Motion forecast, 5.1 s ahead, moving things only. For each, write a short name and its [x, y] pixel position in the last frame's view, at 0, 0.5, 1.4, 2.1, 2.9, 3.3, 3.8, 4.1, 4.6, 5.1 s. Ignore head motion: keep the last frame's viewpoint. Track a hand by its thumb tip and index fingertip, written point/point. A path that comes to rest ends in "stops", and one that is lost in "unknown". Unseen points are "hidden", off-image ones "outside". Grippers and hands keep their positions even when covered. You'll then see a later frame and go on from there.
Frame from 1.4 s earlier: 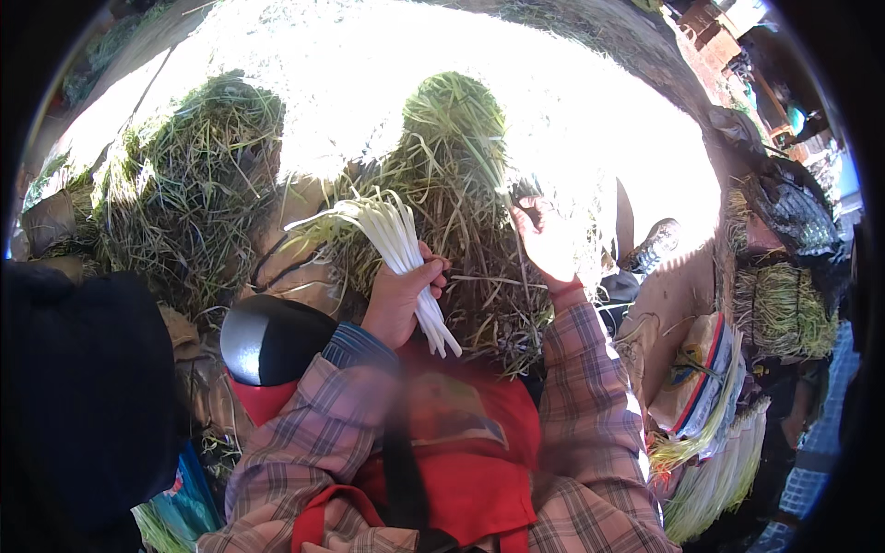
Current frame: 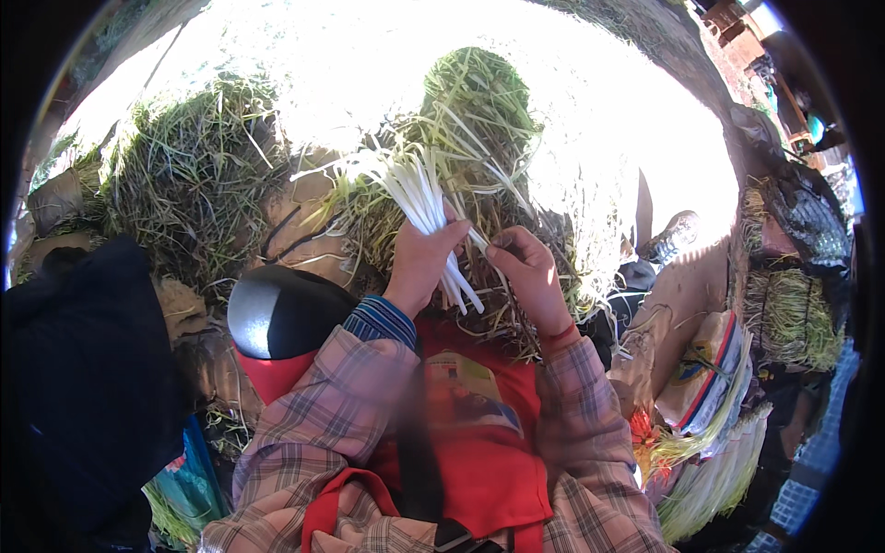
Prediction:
bunch of peeled white stalks: [430, 221] [396, 216] [374, 221] [363, 224] [313, 216] [311, 212] [419, 237] [421, 218] [445, 233] [434, 236]
single green onion stalk: [462, 224] [446, 212] [435, 213] [448, 214] [428, 217] [424, 204] hidden hidden hidden hidden
left hand: [466, 225]/[455, 219] [436, 208]/[423, 204] [410, 204]/[394, 204] [389, 214]/[381, 190] [303, 188]/[300, 188] [296, 187]/[292, 182] [436, 227]/[439, 219] [464, 237]/[453, 217] [492, 246]/[477, 237] [484, 248]/[471, 236]
right hand: [489, 255]/[492, 253] [526, 229]/[523, 235] [595, 251]/[592, 249] [568, 273]/[572, 267] [646, 313]/[657, 300] [523, 235]/[525, 222] [525, 248]/[524, 243] [603, 174]/[610, 165] [508, 250]/[514, 242] [500, 262]/[507, 252]

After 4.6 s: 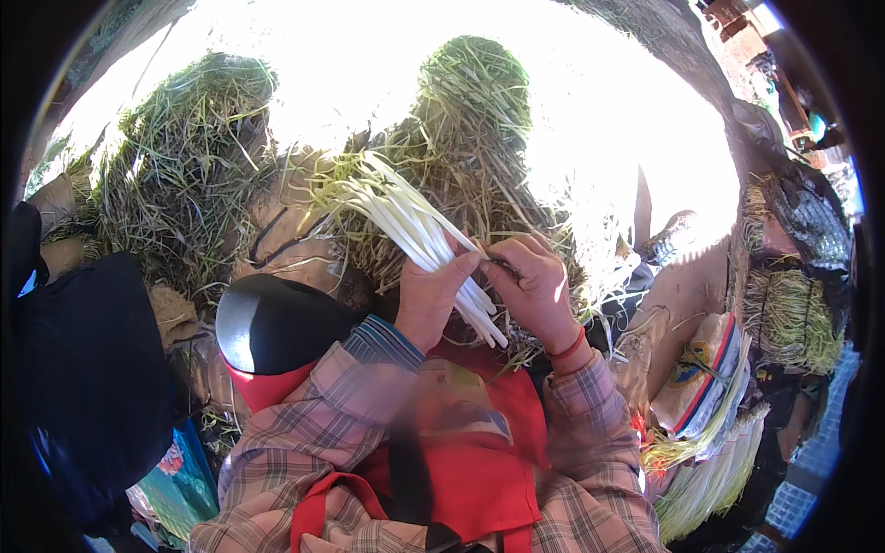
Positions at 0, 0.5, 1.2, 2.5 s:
bunch of peeled white stalks: [426, 245] [415, 249] [364, 242] [349, 242]
single green onion stalk: [436, 214] [432, 222] [416, 235] [412, 228]
left hand: [476, 258]/[460, 248] [468, 261]/[454, 247] [391, 222]/[383, 215] [360, 210]/[352, 209]
right hand: [493, 263]/[500, 254] [485, 276]/[492, 265] [616, 288]/[624, 273] [532, 286]/[534, 291]

